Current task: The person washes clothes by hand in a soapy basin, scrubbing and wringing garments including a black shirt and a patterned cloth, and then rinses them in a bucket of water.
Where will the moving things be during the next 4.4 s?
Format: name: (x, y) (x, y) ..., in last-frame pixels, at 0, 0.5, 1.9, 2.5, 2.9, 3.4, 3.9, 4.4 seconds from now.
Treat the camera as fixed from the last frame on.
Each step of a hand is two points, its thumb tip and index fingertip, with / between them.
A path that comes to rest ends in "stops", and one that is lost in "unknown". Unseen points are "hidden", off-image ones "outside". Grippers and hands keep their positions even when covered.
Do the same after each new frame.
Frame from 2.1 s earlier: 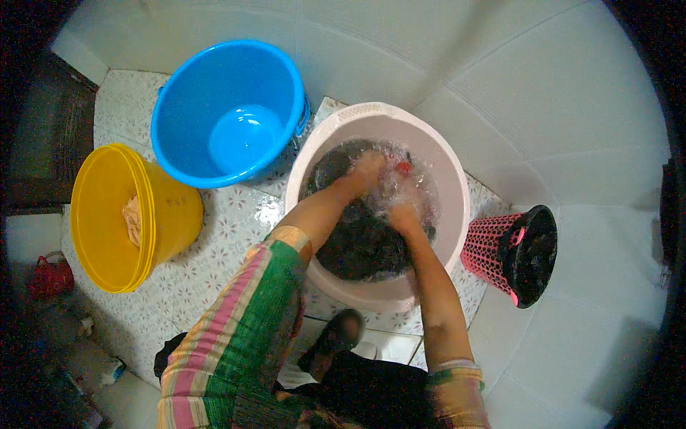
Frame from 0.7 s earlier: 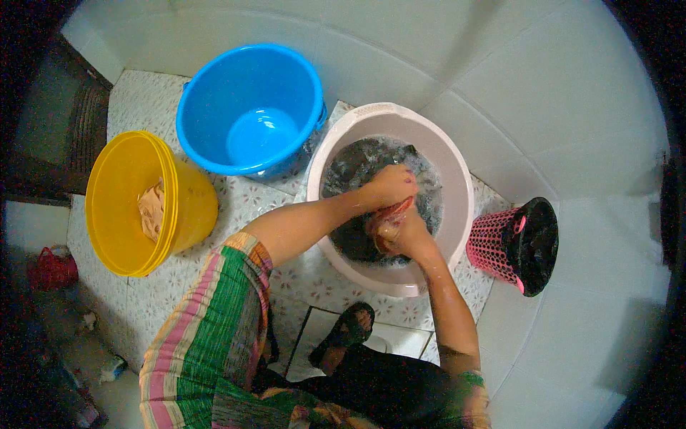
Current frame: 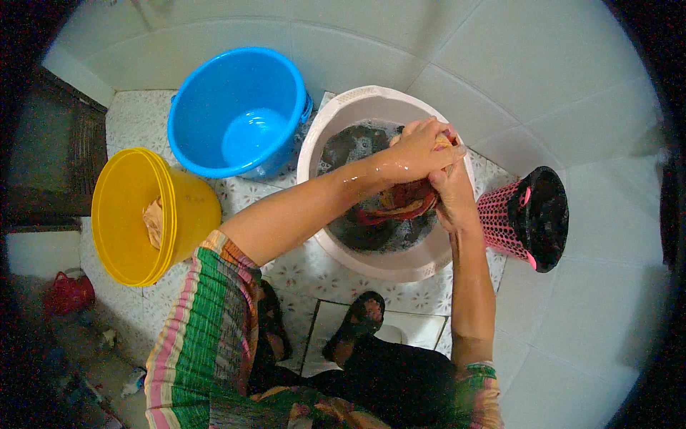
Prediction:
red and orange patterned cloth: (413, 191) (459, 187) (389, 209) (423, 181) (452, 155) (385, 221) (383, 215) (131, 117)
left hand: (453, 146)/(447, 143) (432, 240)/(469, 151) (422, 185)/(423, 195) (403, 147)/(409, 169) (423, 141)/(419, 109) (419, 172)/(415, 189) (394, 174)/(404, 190) (402, 161)/(408, 163)
right hand: (434, 168)/(434, 132) (493, 162)/(475, 145) (348, 243)/(349, 233) (448, 153)/(443, 146) (484, 148)/(472, 140) (373, 251)/(368, 239) (365, 219)/(360, 208) (99, 149)/(119, 80)

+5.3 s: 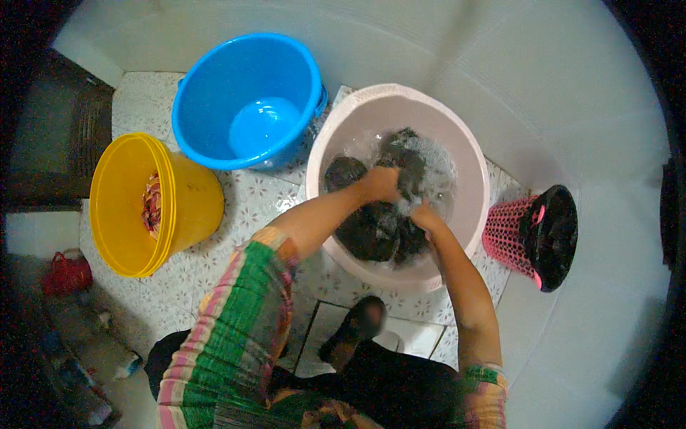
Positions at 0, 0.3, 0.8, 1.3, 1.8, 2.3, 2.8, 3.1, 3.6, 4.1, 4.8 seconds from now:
black garment with white drawstring: (381, 209) (402, 200) (391, 215) (380, 211) (407, 189) (469, 200) (475, 223) (471, 221) (457, 131) (501, 112) (434, 213)
left hand: (400, 198)/(404, 169) (456, 256)/(466, 231) (346, 178)/(352, 165) (382, 178)/(391, 149) (409, 149)/(420, 129) (376, 154)/(389, 153) (432, 251)/(441, 209) (423, 214)/(428, 190) outside outside (383, 173)/(396, 171)
right hand: (414, 203)/(410, 206) (425, 185)/(414, 183) (452, 241)/(445, 237) (408, 207)/(413, 198) (509, 175)/(506, 163) (621, 214)/(618, 192) (571, 230)/(567, 218) (567, 225)/(567, 211) (587, 204)/(580, 188) (659, 194)/(651, 166) (505, 233)/(498, 238)

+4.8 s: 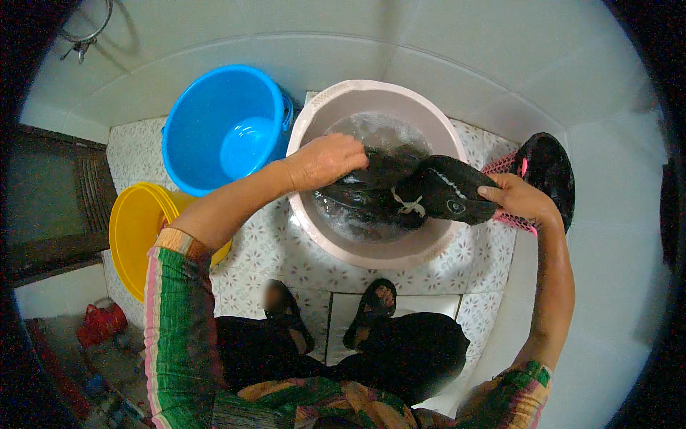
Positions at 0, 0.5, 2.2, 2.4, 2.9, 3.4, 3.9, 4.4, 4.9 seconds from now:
black garment with white drawstring: (407, 190) (405, 183) (378, 196) (378, 176) (378, 179) (374, 202) (375, 189) (441, 111) (394, 193)
left hand: (349, 167)/(361, 162) (363, 172)/(376, 159) (365, 149)/(374, 137) (351, 137)/(356, 127) (402, 160)/(425, 102) (367, 151)/(373, 144) (379, 161)/(383, 144) (512, 33)/outside (371, 145)/(373, 101)
right hand: (480, 192)/(477, 197) (486, 181)/(482, 189) (401, 166)/(399, 156) (431, 145)/(432, 139) (403, 121)/(393, 111) (379, 183)/(380, 159) (408, 162)/(408, 147) (396, 143)/(378, 147) (450, 192)/(439, 175)

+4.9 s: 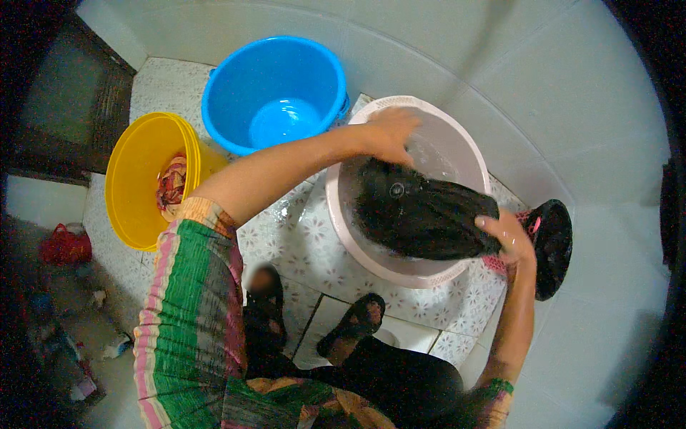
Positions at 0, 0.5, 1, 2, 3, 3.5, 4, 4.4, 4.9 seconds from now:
black garment with white drawstring: (423, 212) (445, 211) (462, 213) (395, 207) (412, 200) (406, 214) (453, 196) (533, 238) (429, 207)
left hand: (415, 162)/(428, 122) (487, 189)/(513, 161) (486, 200)/(507, 147) (385, 227)/(412, 180) (402, 188)/(427, 154) (403, 199)/(414, 179) (383, 193)/(393, 168) (429, 232)/(443, 184) (403, 191)/(412, 156)
right hand: (477, 226)/(467, 209) (466, 232)/(511, 163) (533, 203)/(543, 170) (424, 227)/(417, 207) (434, 226)/(438, 201) (419, 228)/(423, 213) (512, 215)/(526, 191) (648, 249)/(642, 229) (462, 208)/(456, 166)

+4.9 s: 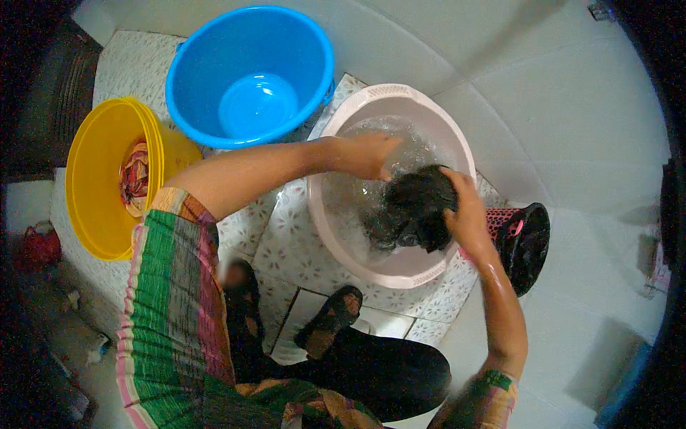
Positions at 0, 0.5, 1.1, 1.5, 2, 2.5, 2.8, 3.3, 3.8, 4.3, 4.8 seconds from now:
black garment with white drawstring: (416, 207) (391, 225) (409, 200) (401, 193) (376, 213) (383, 194) (427, 198) (393, 183) (378, 197) (415, 186) (486, 191)
left hand: (388, 186)/(399, 149) (396, 200)/(406, 175) (425, 177)/(449, 141) (417, 164)/(438, 130) (401, 148)/(410, 139) (387, 157)/(393, 134) (480, 259)/(498, 230) (376, 148)/(387, 127) (373, 151)/(378, 137) (487, 174)/(520, 138) (582, 243)/(590, 188)
right hand: (449, 210)/(449, 168) (403, 177)/(405, 165) (439, 174)/(451, 146) (443, 181)/(471, 151) (391, 182)/(395, 173) (409, 195)/(413, 187) (452, 198)/(437, 189) (430, 205)/(452, 185) (392, 183)/(398, 172) (436, 191)/(465, 166) (421, 186)/(436, 175)

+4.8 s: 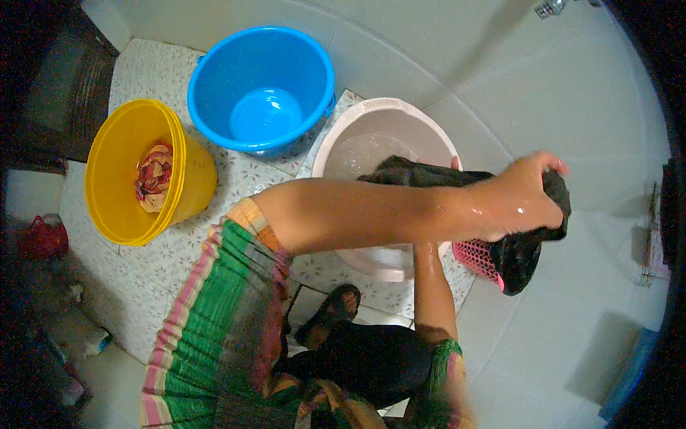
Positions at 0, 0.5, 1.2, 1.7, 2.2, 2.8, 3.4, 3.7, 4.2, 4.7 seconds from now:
black garment with white drawstring: (472, 188) (449, 183) (434, 154) (407, 191) (420, 194) (381, 217) (416, 223) (455, 186) (454, 190) (368, 224)
left hand: (555, 218)/(560, 173) (408, 179)/(426, 122) (434, 132)/(438, 137) (427, 157)/(424, 152) (416, 105)/(436, 128) (415, 174)/(413, 171) (499, 173)/(496, 170) (457, 140)/(467, 134) (419, 138)/(448, 158) (394, 205)/(400, 205)
right hand: (416, 190)/(430, 180) (479, 177)/(483, 167) (483, 148)/(450, 133) (411, 166)/(395, 164) (418, 197)/(409, 188) (388, 194)/(381, 188) (459, 191)/(444, 183) (495, 174)/(480, 159) (444, 199)/(457, 183) (378, 245)/(381, 219)

